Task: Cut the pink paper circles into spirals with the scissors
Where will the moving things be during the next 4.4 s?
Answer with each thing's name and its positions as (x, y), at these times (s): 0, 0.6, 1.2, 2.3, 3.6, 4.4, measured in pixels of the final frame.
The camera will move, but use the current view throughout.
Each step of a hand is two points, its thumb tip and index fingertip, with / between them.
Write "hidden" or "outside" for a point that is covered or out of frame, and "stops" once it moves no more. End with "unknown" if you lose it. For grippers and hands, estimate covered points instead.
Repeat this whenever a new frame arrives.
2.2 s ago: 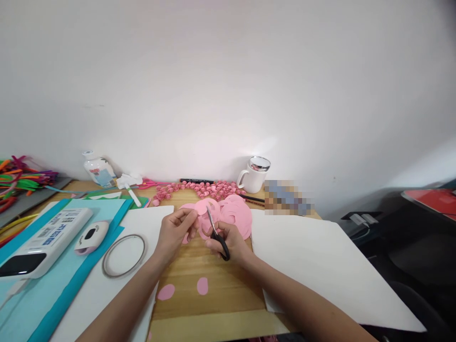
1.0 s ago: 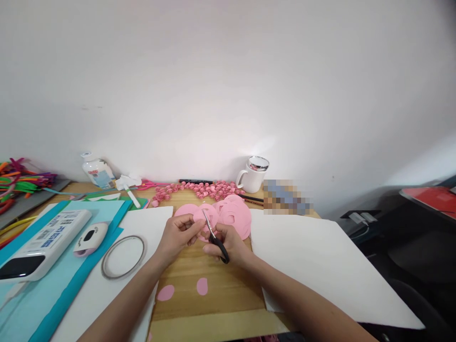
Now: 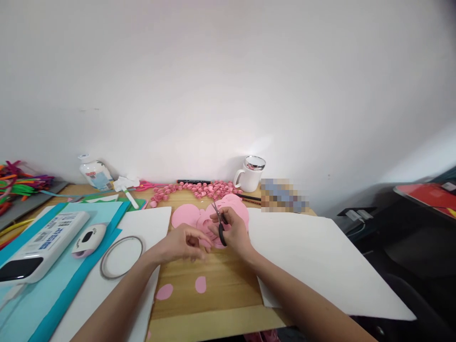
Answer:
black-handled scissors: (221, 226) (213, 238) (232, 222) (226, 220) (228, 215) (214, 233)
pink paper spiral: (212, 224) (211, 218) (226, 205) (220, 220) hidden hidden
pink paper circle: (185, 215) (185, 215) (188, 214) (187, 216) (207, 209) (184, 207)
small pink paper oval: (204, 244) (194, 267) stops
left hand: (207, 256)/(211, 251) (187, 242)/(187, 247) (193, 225)/(193, 218) (184, 224)/(187, 231) (208, 223)/(204, 235) (198, 214)/(200, 233)
right hand: (209, 226)/(218, 218) (214, 237)/(206, 230) (229, 214)/(230, 211) (216, 220)/(220, 214) (215, 219)/(220, 210) (201, 241)/(204, 227)

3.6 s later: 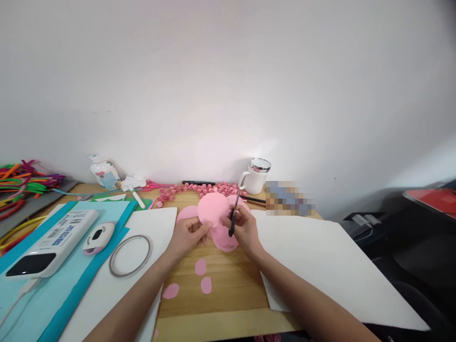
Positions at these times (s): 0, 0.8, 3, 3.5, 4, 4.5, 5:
black-handled scissors: (234, 217) (220, 234) (199, 242) (197, 242) (201, 231) (192, 225) (205, 221)
pink paper circle: (214, 210) (193, 207) (198, 213) (197, 213) (183, 204) (175, 199) (175, 201)
left hand: (214, 223)/(210, 235) (204, 215)/(206, 233) (200, 216)/(206, 232) (198, 215)/(203, 231) (194, 209)/(199, 217) (191, 201)/(193, 211) unknown
right hand: (221, 220)/(226, 211) (208, 241)/(210, 227) unknown

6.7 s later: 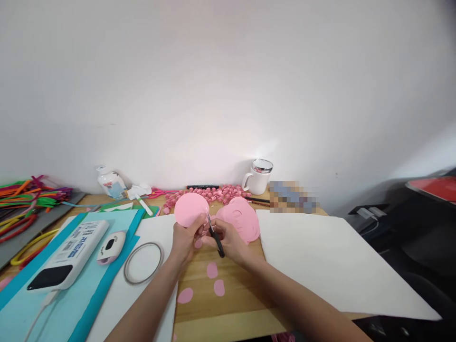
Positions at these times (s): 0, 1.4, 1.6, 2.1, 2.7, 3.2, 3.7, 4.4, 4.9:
pink paper circle: (192, 209) (195, 211) (194, 210) (197, 211) (197, 207) (198, 209) (200, 208) stops
right hand: (200, 243)/(204, 236) (201, 241)/(209, 232) (201, 239)/(210, 234) (202, 238)/(211, 230) stops

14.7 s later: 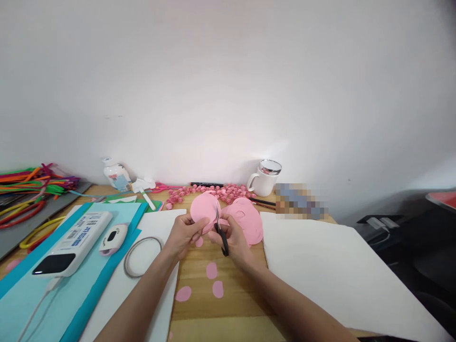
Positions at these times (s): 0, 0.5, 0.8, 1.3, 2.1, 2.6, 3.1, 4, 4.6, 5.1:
left hand: (211, 221)/(200, 233) (211, 220)/(200, 230) (209, 217)/(200, 228) (206, 213)/(200, 224) (211, 220)/(200, 232) (211, 220)/(199, 231) (208, 216)/(201, 226) (211, 222)/(199, 233) (210, 219)/(199, 227) (208, 216)/(198, 229)
right hand: (206, 236)/(214, 220) (207, 235)/(215, 221) (208, 234)/(215, 223) (204, 236)/(213, 232) (206, 237)/(216, 227) (207, 236)/(215, 228) (206, 235)/(214, 230) (205, 239)/(215, 228) (206, 236)/(215, 230) (201, 244)/(212, 233)

